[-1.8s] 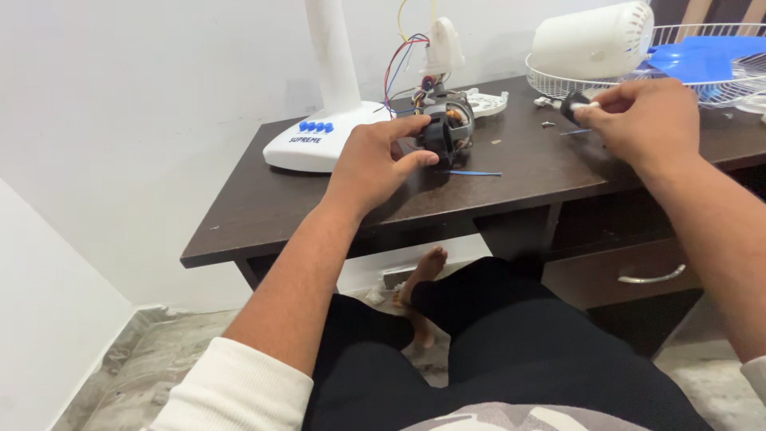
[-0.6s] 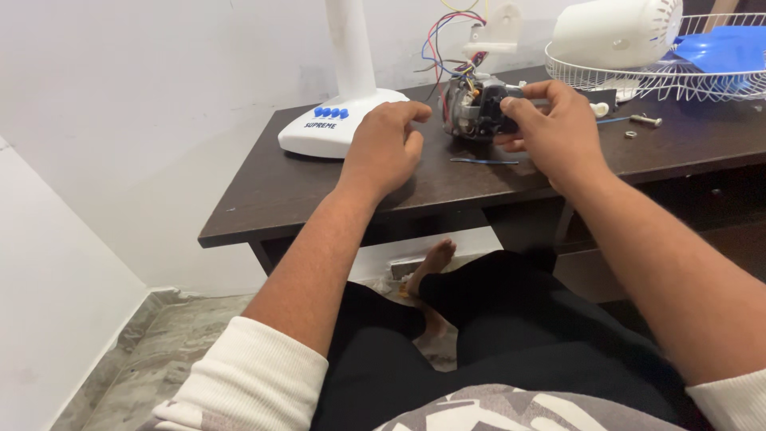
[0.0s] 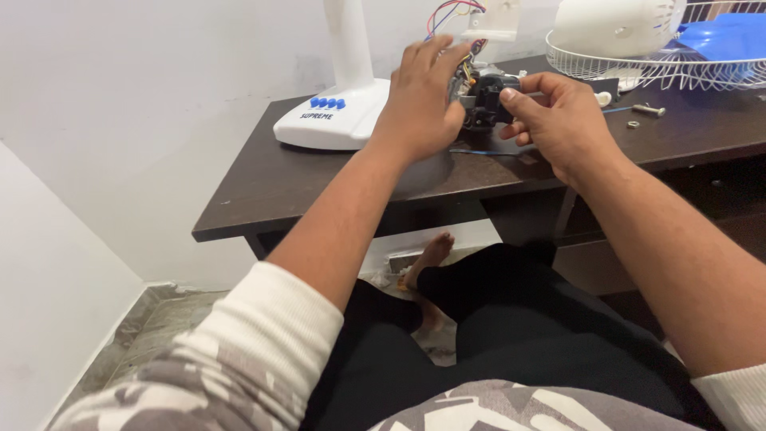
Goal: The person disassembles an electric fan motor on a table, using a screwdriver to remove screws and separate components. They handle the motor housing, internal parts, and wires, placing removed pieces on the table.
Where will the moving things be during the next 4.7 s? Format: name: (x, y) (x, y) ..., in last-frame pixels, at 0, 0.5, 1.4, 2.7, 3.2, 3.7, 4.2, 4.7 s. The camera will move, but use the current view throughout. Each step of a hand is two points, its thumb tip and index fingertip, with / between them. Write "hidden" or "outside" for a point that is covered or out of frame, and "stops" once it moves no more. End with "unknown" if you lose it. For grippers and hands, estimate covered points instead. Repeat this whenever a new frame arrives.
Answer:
grey and black fan motor with wires: (481, 99) (479, 95) (482, 89) (490, 92) (487, 91) (481, 73) (465, 59) (422, 38)
left hand: (448, 106)/(462, 44) (463, 93)/(452, 49) (456, 102)/(444, 57) (448, 103)/(442, 76) (472, 93)/(443, 62) (502, 101)/(452, 35) (483, 118)/(431, 23) (465, 75)/(401, 26)
right hand: (504, 94)/(506, 97) (500, 98)/(503, 87) (500, 99)/(496, 70) (476, 104)/(512, 134) (480, 122)/(522, 122) (466, 117)/(511, 91) (464, 81)/(504, 61) (417, 67)/(457, 36)

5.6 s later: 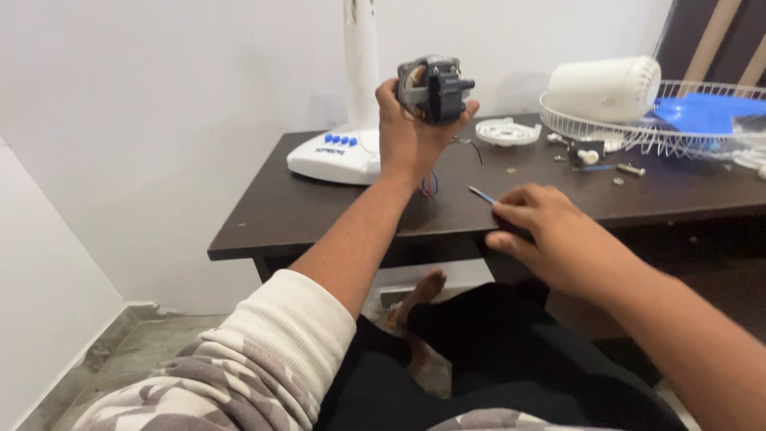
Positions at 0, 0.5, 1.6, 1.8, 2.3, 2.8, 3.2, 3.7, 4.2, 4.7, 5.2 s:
grey and black fan motor with wires: (431, 90) (434, 88) (489, 175) (468, 179) (452, 179) stops
thin blue screwdriver blade: (488, 200) (519, 218) (553, 196) (535, 217) (504, 216) (502, 217) (502, 215) (502, 213) (500, 215) (491, 199) (492, 193)
left hand: (477, 108)/(404, 82) (478, 103)/(405, 84) (494, 216)/(470, 136) (475, 227)/(451, 140) (464, 224)/(438, 139) (462, 222)/(436, 140) (464, 220)/(436, 141) (461, 221)/(434, 139) (462, 220)/(435, 141) (460, 221)/(429, 140) (462, 220)/(428, 138)
right hand: (493, 238)/(496, 208) (544, 228)/(532, 214) (583, 206)/(559, 204) (560, 223)/(535, 218) (523, 224)/(505, 219) (518, 222)/(503, 219) (522, 220)/(504, 218) (523, 220)/(504, 218) (515, 221)/(500, 223) (502, 203)/(502, 215) (507, 183)/(505, 203)

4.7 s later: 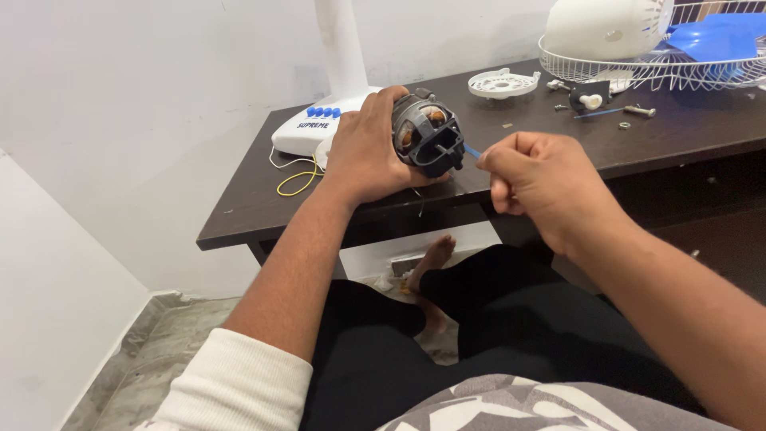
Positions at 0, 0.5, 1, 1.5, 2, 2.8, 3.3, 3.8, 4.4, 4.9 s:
thin blue screwdriver blade: (474, 153) (475, 148) (472, 144) (463, 149) (467, 149) (470, 147) (489, 149) (480, 143) (471, 136) (473, 165)
left hand: (444, 182)/(403, 97) (445, 180)/(401, 94) (446, 185)/(409, 77) (449, 182)/(407, 87) (447, 178)/(403, 90) stops
right hand: (483, 156)/(485, 169) (488, 134)/(490, 156) (489, 141)/(486, 159) (473, 155)/(479, 147) (484, 134)/(485, 152) (485, 136)/(479, 156) (473, 146)/(480, 142) (476, 141)/(480, 146) (492, 144)/(481, 131) (472, 128)/(471, 143)

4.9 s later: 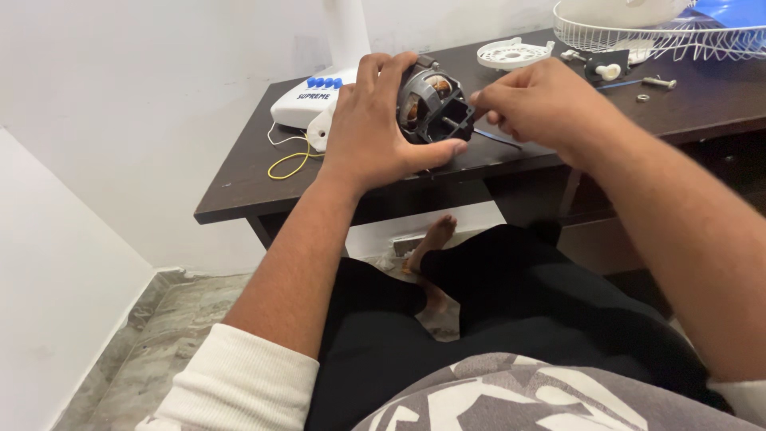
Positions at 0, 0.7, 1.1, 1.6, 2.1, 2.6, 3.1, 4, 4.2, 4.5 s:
right hand: (485, 101)/(483, 118) (476, 107)/(479, 121) (476, 109)/(482, 115) (473, 105)/(485, 122) (505, 104)/(506, 112) (660, 88)/(675, 83) (522, 363)/(524, 355) (488, 359)/(499, 338) (446, 330)/(437, 317) (424, 339)/(423, 345)

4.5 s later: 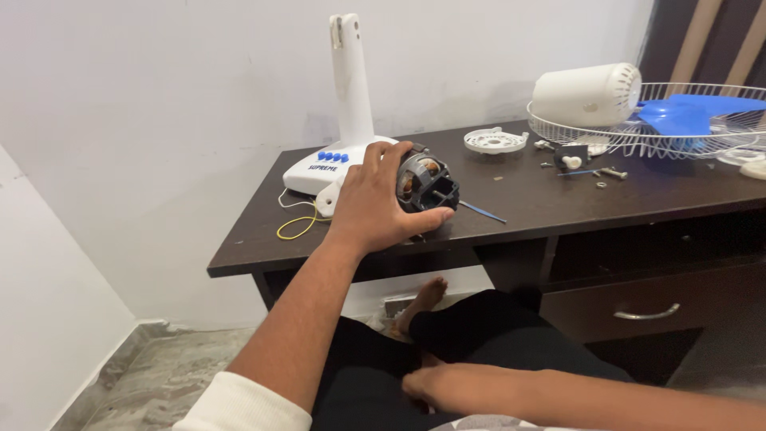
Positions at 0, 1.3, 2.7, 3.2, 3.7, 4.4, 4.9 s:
left hand: (445, 221)/(405, 147) (445, 221)/(406, 150) (443, 236)/(413, 151) stops
right hand: (417, 395)/(415, 402) (439, 408)/(456, 418) (508, 220)/(496, 230) (500, 221)/(491, 227) (484, 231)/(488, 222) (487, 218)/(493, 221) (487, 208)/(482, 200)

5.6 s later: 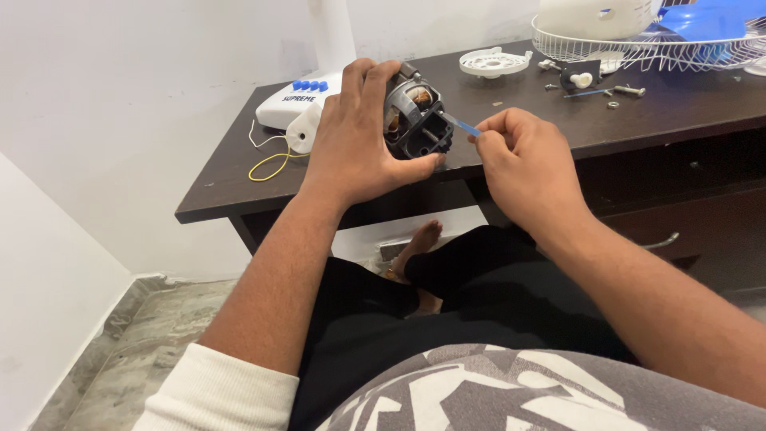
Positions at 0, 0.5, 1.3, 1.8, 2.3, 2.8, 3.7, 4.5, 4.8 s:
thin blue screwdriver blade: (469, 129) (464, 126) (465, 129) (467, 126) (473, 139) (453, 125) (459, 133) (466, 131) (459, 144)
right hand: (488, 137)/(480, 144) (479, 126)/(469, 123) (476, 135)/(470, 131) (477, 125)/(461, 140) (472, 127)/(461, 135) (460, 136)/(463, 141) (466, 143)/(464, 149) (487, 144)/(463, 132) (469, 155)/(453, 142)

